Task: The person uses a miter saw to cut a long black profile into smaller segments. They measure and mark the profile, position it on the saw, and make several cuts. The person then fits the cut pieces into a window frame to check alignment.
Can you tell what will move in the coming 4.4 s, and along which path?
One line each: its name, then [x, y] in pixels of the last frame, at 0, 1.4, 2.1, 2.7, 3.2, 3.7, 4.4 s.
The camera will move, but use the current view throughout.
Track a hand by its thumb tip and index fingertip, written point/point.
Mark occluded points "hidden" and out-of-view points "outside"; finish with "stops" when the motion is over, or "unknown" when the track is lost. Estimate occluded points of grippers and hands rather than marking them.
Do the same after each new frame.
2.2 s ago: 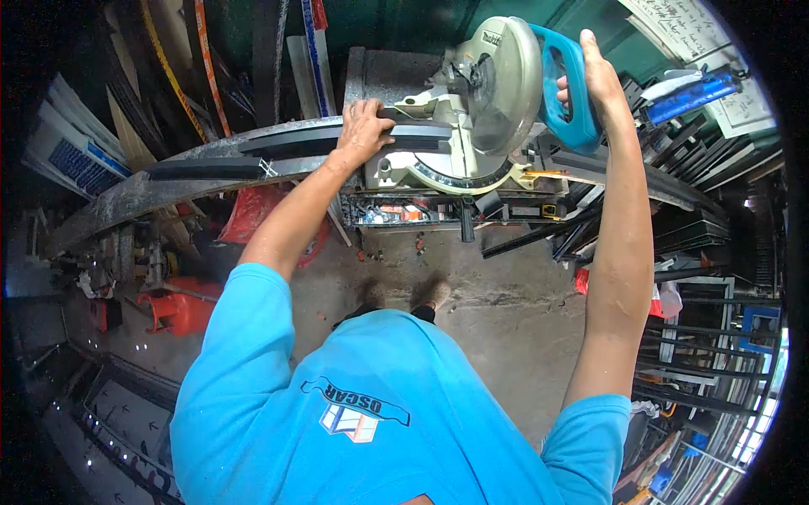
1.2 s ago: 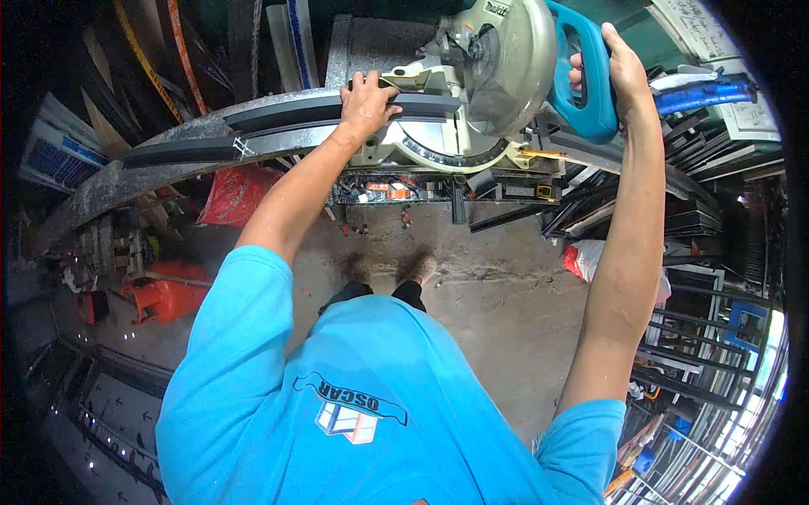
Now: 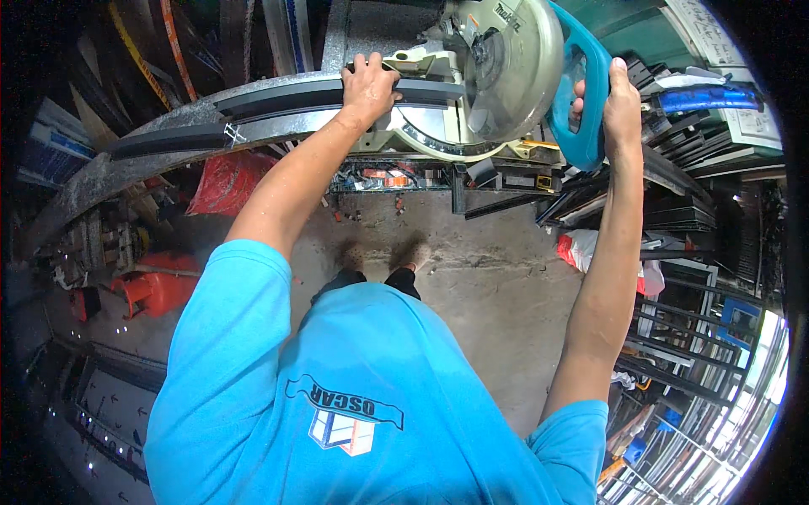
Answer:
dark grey aluminium profile: [339, 92] [338, 93] [340, 91] [343, 90] [326, 84] [322, 36] [327, 104]
miter saw head with teal handle: [523, 71] [522, 72] [519, 74] [520, 74] [525, 67] [526, 65] [531, 35]
right hand: [619, 60]/[584, 78] [617, 64]/[580, 84] [615, 71]/[579, 87] [612, 71]/[576, 89] [617, 45]/[580, 70] [619, 30]/[579, 60] outside/[587, 3]

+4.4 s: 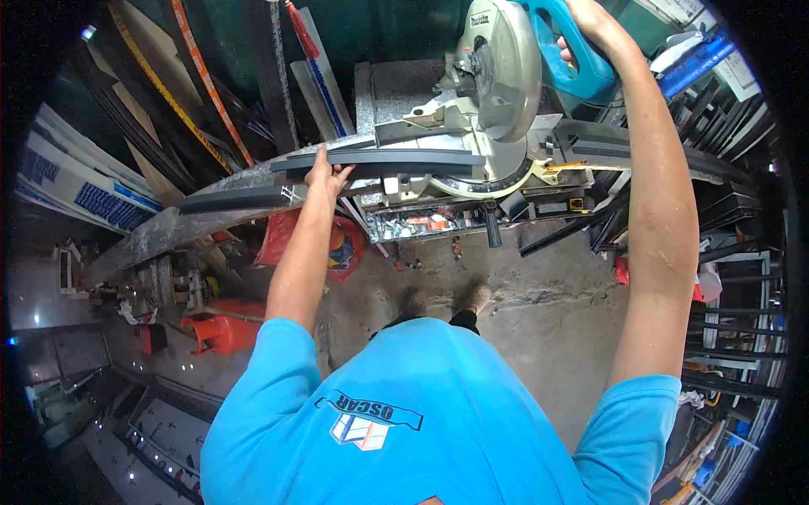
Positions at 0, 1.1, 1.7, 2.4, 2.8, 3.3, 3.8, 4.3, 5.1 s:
dark grey aluminium profile: [369, 162] [368, 159] [373, 148] [372, 147] [373, 142] [374, 144] [384, 144] [376, 151] [375, 151]
miter saw head with teal handle: [513, 66] [515, 77] [513, 83] [512, 89] [518, 91] [518, 94] [522, 91] [516, 90] [514, 100]
left hand: [322, 145]/[327, 152] [402, 159]/[391, 145] [408, 150]/[400, 132] [404, 150]/[394, 132] [401, 149]/[391, 131] [400, 150]/[391, 132] [409, 150]/[404, 135] stops
right hand: outside/[549, 15] outside/[541, 8] outside/[547, 7] outside/[547, 5] outside/[552, 3] outside/[552, 4] outside/[548, 26] [581, 34]/[571, 67] [590, 63]/[569, 97]

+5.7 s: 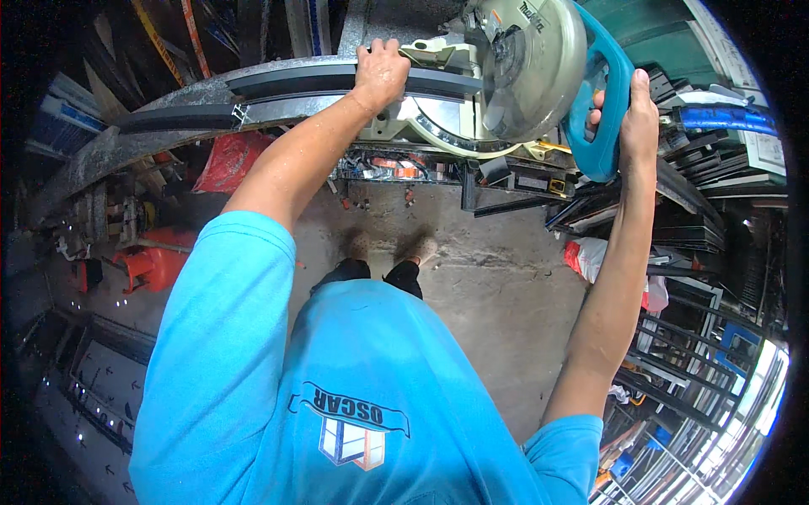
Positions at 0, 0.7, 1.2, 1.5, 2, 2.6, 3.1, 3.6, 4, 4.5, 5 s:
dark grey aluminium profile: [353, 78] [352, 79] [351, 76] [340, 73] [344, 15] [374, 306] [403, 444] outside outside outside outside
miter saw head with teal handle: [541, 69] [537, 71] [539, 69] [544, 57] [618, 27] hidden hidden hidden hidden hidden hidden
left hand: [397, 90]/[396, 68] [396, 84]/[398, 69] [395, 86]/[397, 69] [381, 79]/[380, 58] [360, 19]/outside [381, 319]/[356, 291] [406, 441]/[383, 436] [436, 499]/[425, 504] outside outside outside
right hand: [642, 72]/[602, 91] [637, 76]/[598, 95] [637, 73]/[598, 94] [644, 44]/[604, 64] [637, 16]/outside [406, 260]/[387, 223] [380, 451]/[380, 445] outside outside outside outside

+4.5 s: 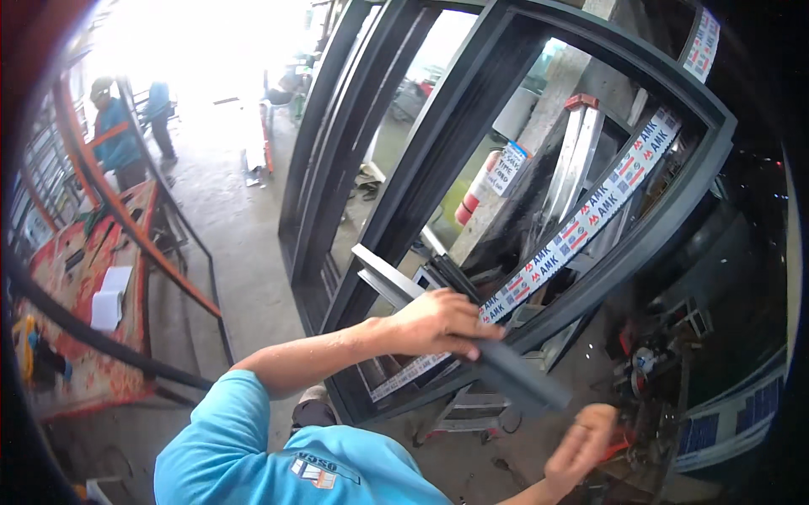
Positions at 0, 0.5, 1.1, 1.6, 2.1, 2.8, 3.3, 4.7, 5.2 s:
dark grey aluminium profile: [461, 338] [551, 202] [569, 130] [557, 132] [577, 149] [569, 148] [574, 153] [507, 160] [511, 160]
left hand: [471, 359]/[501, 331] [560, 243]/[597, 230] [458, 92]/[489, 108] [486, 91]/[508, 102] [494, 96]/[527, 113] [475, 98]/[518, 104] [477, 94]/[513, 106] [426, 124]/[470, 137] [437, 124]/[472, 137]
right hand: [579, 423]/[577, 424] [617, 290]/[618, 272] [645, 147]/[642, 148] [671, 174]/[655, 173] [675, 184]/[663, 189] [670, 187]/[657, 194] unknown

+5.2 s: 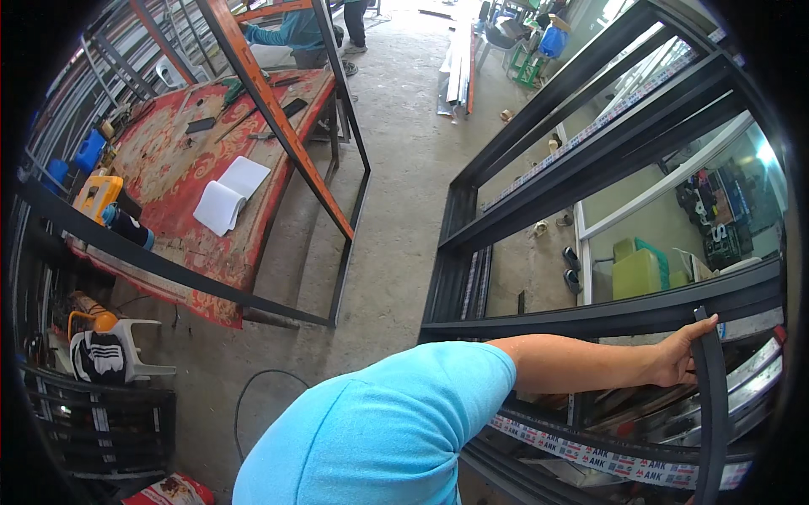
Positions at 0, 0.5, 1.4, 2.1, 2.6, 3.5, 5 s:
dark grey aluminium profile: [714, 420] [713, 415] [629, 404] [643, 467] [650, 488] hidden hidden
left hand: [711, 312]/[717, 346] [708, 303]/[718, 336] [576, 284]/[589, 314] [612, 305]/[633, 344] [643, 322]/[650, 354] [781, 304]/[778, 321] [760, 239]/[767, 264]

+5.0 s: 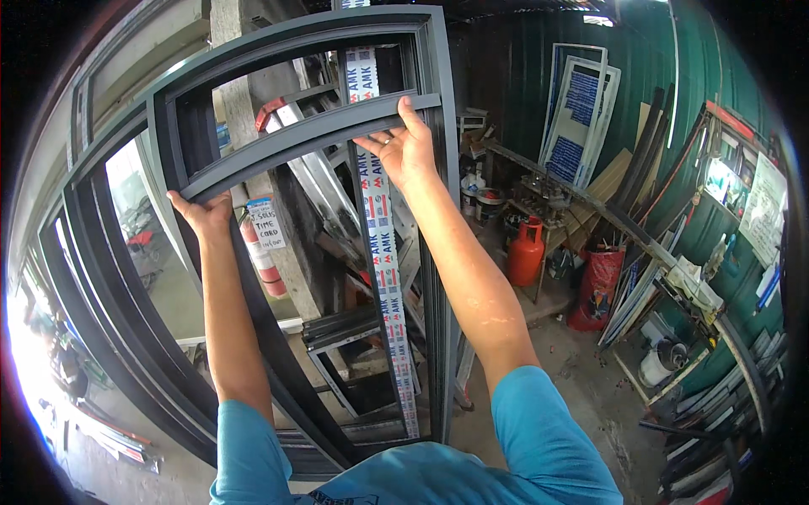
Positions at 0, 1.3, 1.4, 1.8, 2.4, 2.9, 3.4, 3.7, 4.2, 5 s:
dark grey aluminium profile: [307, 136] [304, 162] [305, 161] [305, 161] [301, 162] [299, 162] [297, 161] [285, 164] [313, 157] [306, 160]
right hand: [409, 96]/[380, 100] [424, 136]/[396, 139] [425, 142]/[399, 146] [450, 132]/[455, 131] [420, 123]/[417, 108] [388, 152]/[426, 129] [392, 153]/[417, 123] [394, 148]/[421, 124] [472, 118]/[472, 112] [431, 205]/[435, 197]

